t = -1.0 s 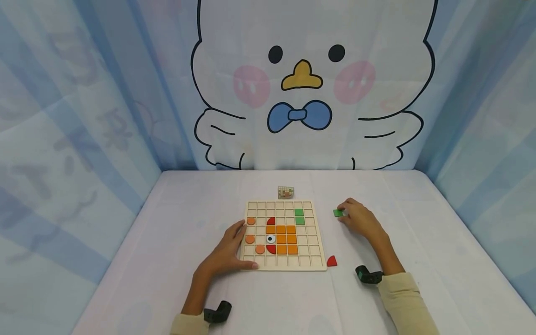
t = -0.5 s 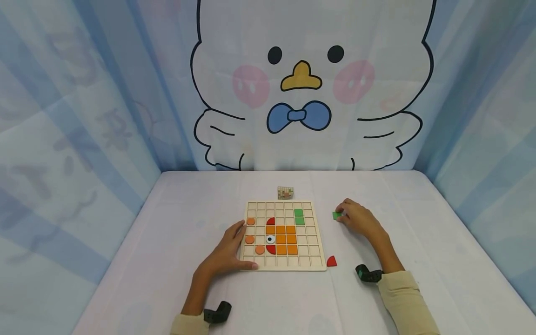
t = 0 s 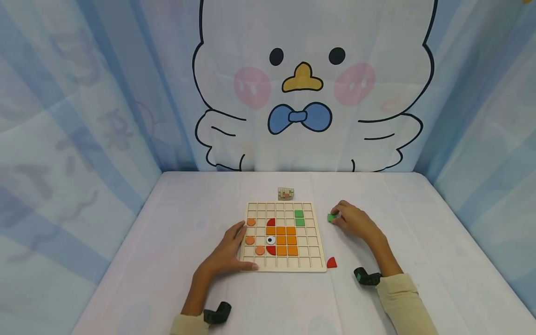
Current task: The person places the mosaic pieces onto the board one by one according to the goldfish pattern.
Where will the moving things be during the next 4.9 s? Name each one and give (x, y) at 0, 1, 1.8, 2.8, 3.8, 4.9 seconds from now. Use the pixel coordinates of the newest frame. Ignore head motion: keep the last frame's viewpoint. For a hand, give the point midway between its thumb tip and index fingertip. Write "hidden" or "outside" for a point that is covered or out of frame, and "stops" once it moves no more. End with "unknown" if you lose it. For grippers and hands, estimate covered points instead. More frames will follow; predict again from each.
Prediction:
green square mosaic tile: (332, 218) (310, 222) stops
red quarter-circle mosaic tile: (332, 263) (332, 263) (332, 263) (332, 263) (333, 248) (335, 242)
right hand: (333, 218) (311, 222) (310, 223) (325, 240) (332, 247) (333, 243)

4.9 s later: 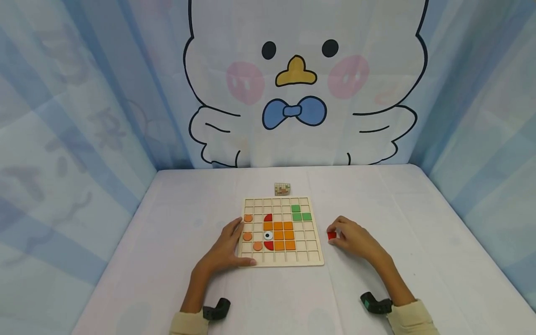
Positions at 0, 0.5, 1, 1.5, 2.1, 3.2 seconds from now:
red quarter-circle mosaic tile: (332, 235) (331, 235) (316, 236) (300, 242) stops
right hand: (330, 236) (328, 236) (313, 238) (298, 244) stops

